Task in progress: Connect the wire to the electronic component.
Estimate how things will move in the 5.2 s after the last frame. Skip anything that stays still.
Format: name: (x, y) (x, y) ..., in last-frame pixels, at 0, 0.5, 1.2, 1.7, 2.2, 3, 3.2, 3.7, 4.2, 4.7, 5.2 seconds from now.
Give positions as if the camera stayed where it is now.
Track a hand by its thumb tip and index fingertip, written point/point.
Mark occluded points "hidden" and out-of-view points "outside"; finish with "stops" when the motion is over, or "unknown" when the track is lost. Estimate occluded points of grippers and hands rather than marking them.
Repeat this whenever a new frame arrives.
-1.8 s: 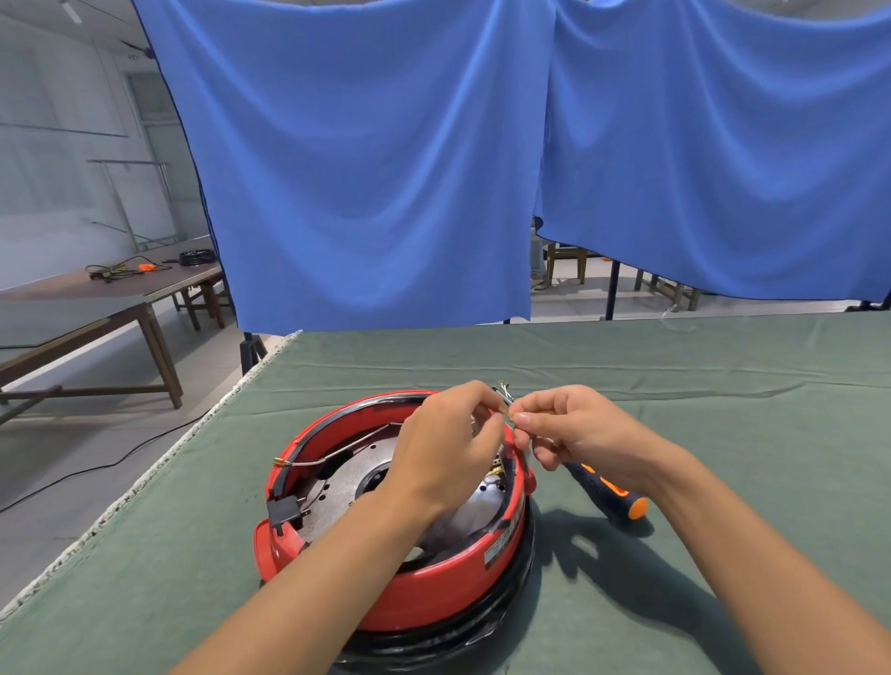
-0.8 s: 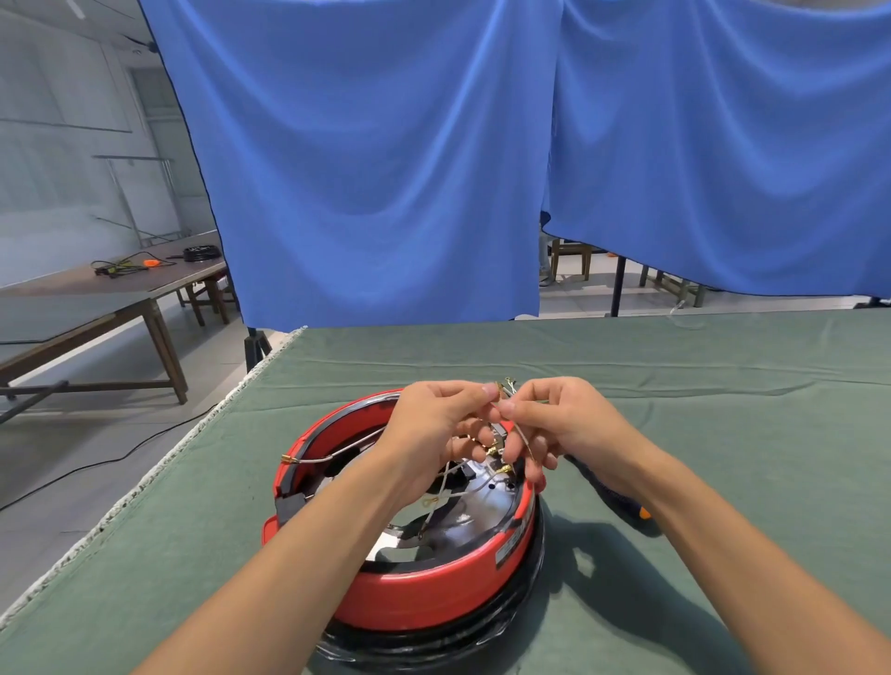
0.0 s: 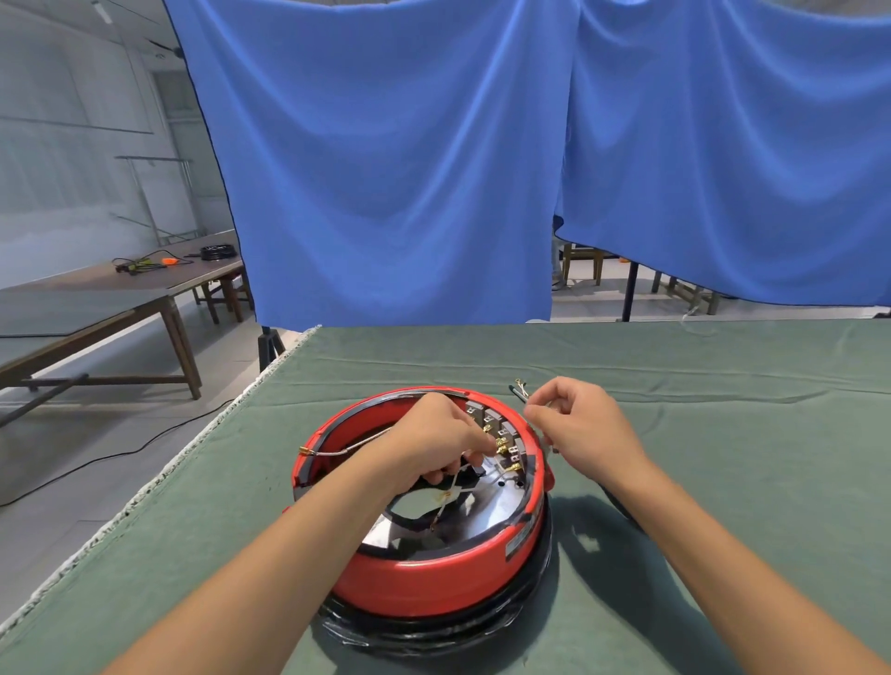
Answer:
short white wire with brass terminals: (455, 480) (473, 486) (475, 489) (479, 488) (475, 499) (468, 498) (467, 498) (481, 490) hidden hidden hidden
branched white wire with several brass terminals: hidden hidden hidden hidden hidden hidden hidden hidden (550, 425) (560, 411) (577, 390)
left hand: (493, 442)/(488, 458) (491, 449)/(492, 467) (497, 453)/(497, 472) (498, 452)/(500, 472) (498, 454)/(504, 475) (502, 453)/(505, 471) (502, 452)/(505, 470) (470, 434)/(476, 456) (499, 393)/(497, 388) (483, 407)/(498, 382) (491, 406)/(505, 380)
right hand: (525, 407)/(528, 415) (523, 405)/(518, 436) (527, 404)/(528, 441) (528, 404)/(529, 441) (528, 405)/(529, 442) (523, 407)/(525, 440) (522, 409)/(525, 442) (524, 404)/(530, 446) (573, 402)/(566, 412) (584, 442)/(572, 438) (564, 416)/(567, 423)

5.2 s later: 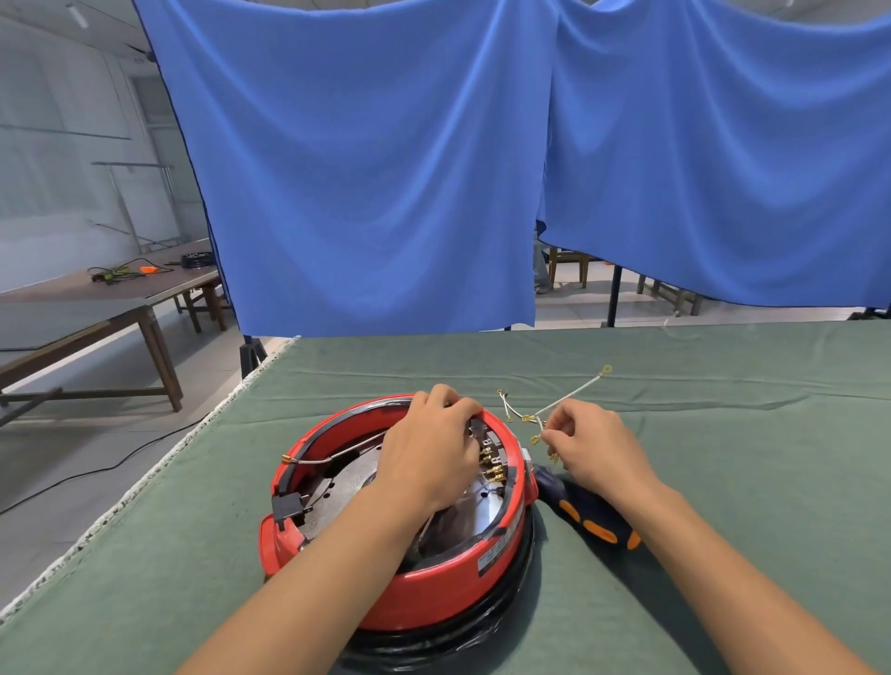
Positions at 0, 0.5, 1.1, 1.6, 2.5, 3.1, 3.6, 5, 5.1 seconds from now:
round red and black cooker base: (400, 526) (400, 529) (400, 529) (400, 529) (400, 529) (411, 527) (393, 545) (389, 563) (389, 562)
branched white wire with several brass terminals: (557, 402) (510, 375) (491, 414) (502, 416) (473, 428) (452, 421) (435, 425) (441, 484) (440, 483)
left hand: (468, 423)/(483, 394) (483, 431)/(513, 387) (488, 412)/(490, 420) (474, 428)/(477, 433) (462, 401)/(476, 415) (427, 401)/(433, 407) (416, 412)/(415, 410) (440, 453)/(444, 458) (440, 452)/(444, 459)
right hand: (544, 430)/(547, 437) (508, 408)/(501, 411) (514, 386)/(514, 399) (523, 394)/(516, 416) (508, 396)/(496, 415) (486, 420)/(480, 416) (515, 437)/(483, 440) (462, 424)/(451, 424) (462, 424)/(452, 422)

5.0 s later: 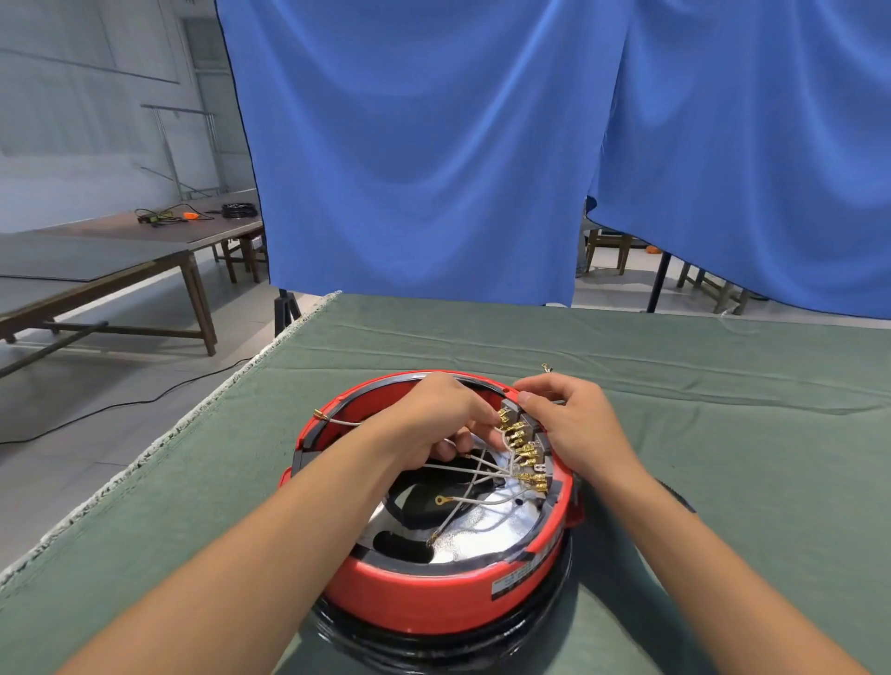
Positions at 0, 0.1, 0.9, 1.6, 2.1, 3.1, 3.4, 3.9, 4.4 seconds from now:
branched white wire with several brass terminals: (490, 448) (489, 448) (496, 446) (491, 434) (509, 451) (499, 452) (499, 453) (500, 455) (509, 457)
left hand: (491, 418)/(495, 423) (491, 417)/(496, 424) (493, 416)/(496, 420) (477, 396)/(476, 404) (522, 420)/(521, 430) (505, 424)/(506, 435) (504, 422)/(506, 435) (510, 418)/(508, 431) (508, 417)/(514, 430)

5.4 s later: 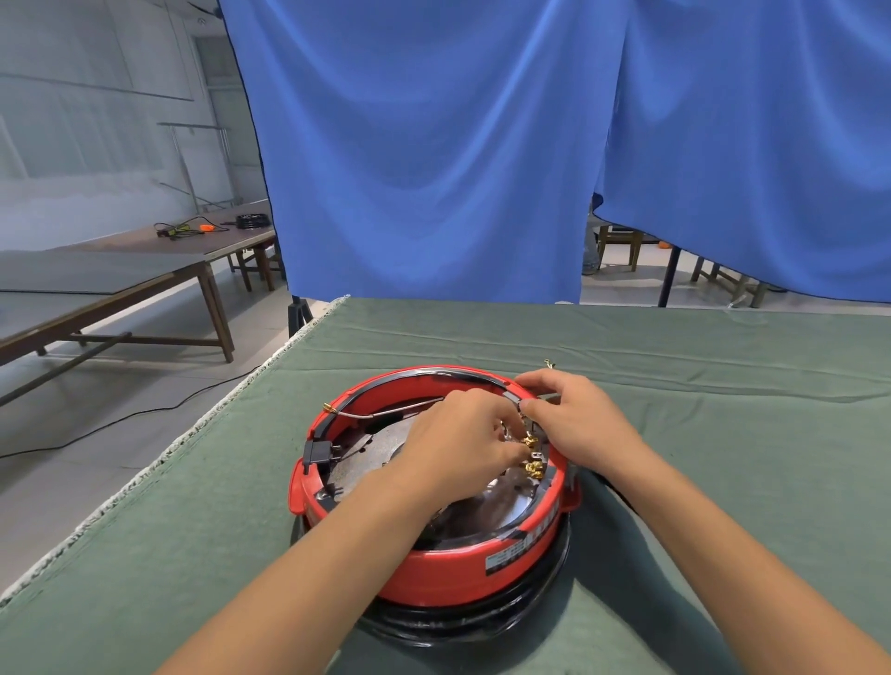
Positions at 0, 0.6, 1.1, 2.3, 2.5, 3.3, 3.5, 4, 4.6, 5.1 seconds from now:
round red and black cooker base: (434, 501) (433, 500) (432, 498) (433, 497) (432, 498) (431, 498) (433, 496) (441, 485) stops
branched white wire with several brass terminals: (512, 443) (507, 460) (508, 456) (516, 453) (524, 449) (525, 450) (515, 447) (528, 439) (530, 430) (526, 430)
left hand: (531, 441)/(529, 435) (522, 440)/(522, 442) (509, 435)/(516, 443) (499, 431)/(516, 443) (502, 426)/(517, 442) (517, 421)/(518, 439) (512, 414)/(514, 426) (536, 431)/(538, 428) (530, 430)/(532, 431) (522, 428)/(529, 429)
right hand: (518, 397)/(504, 382) (519, 398)/(509, 381) (520, 404)/(510, 384) (521, 401)/(511, 378) (525, 405)/(511, 380) (538, 390)/(507, 382) (537, 388)/(519, 373) (525, 391)/(534, 414) (534, 397)/(540, 428) (541, 399)/(556, 429)

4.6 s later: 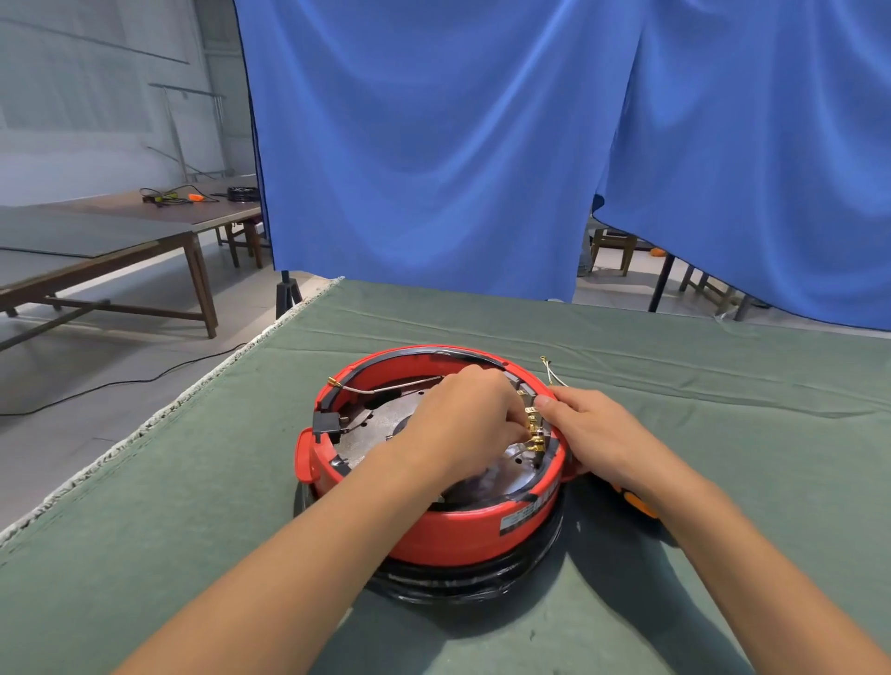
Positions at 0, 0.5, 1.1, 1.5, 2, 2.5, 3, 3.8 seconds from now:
round red and black cooker base: (436, 470) (435, 470) (434, 471) (434, 469) (431, 470) (436, 472) (417, 505) (439, 449)
branched white wire with several brass terminals: (528, 426) (523, 425) (523, 429) (526, 428) (517, 424) (507, 420) (481, 444) hidden
left hand: (527, 426)/(529, 427) (519, 423)/(526, 424) (508, 422)/(511, 429) (519, 419)/(521, 421) (529, 409)/(529, 412) (478, 382)/(498, 384) (489, 365)/(461, 410) (502, 483)/(487, 475)
right hand: (533, 393)/(536, 424) (540, 395)/(553, 427) (539, 397)/(554, 427) (539, 396)/(550, 427) (541, 390)/(543, 421) (537, 382)/(529, 407) (516, 410)/(553, 459) (541, 384)/(545, 415)

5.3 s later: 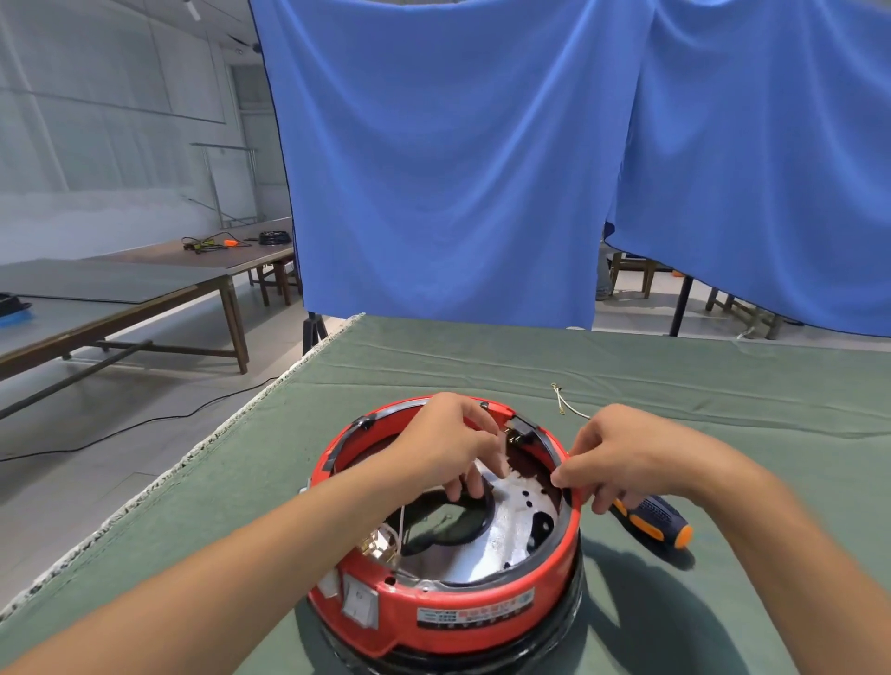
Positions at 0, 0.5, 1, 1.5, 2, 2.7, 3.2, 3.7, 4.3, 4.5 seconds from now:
long white lead wire with brass connector: (504, 457) (539, 491) (530, 483) (519, 479) (497, 463) (503, 482) (510, 476) stops
left hand: (492, 438)/(498, 436) (523, 457)/(529, 467) (531, 468)/(534, 481) (522, 438)/(524, 441) (497, 416)/(493, 437) (503, 440)/(505, 458) (502, 449)/(507, 463) (499, 446)/(505, 461) stops
right hand: (549, 474)/(567, 490) (541, 441)/(533, 438) (535, 423)/(538, 446) (532, 425)/(535, 442) (532, 426)/(535, 443) (530, 427)/(537, 446) stops

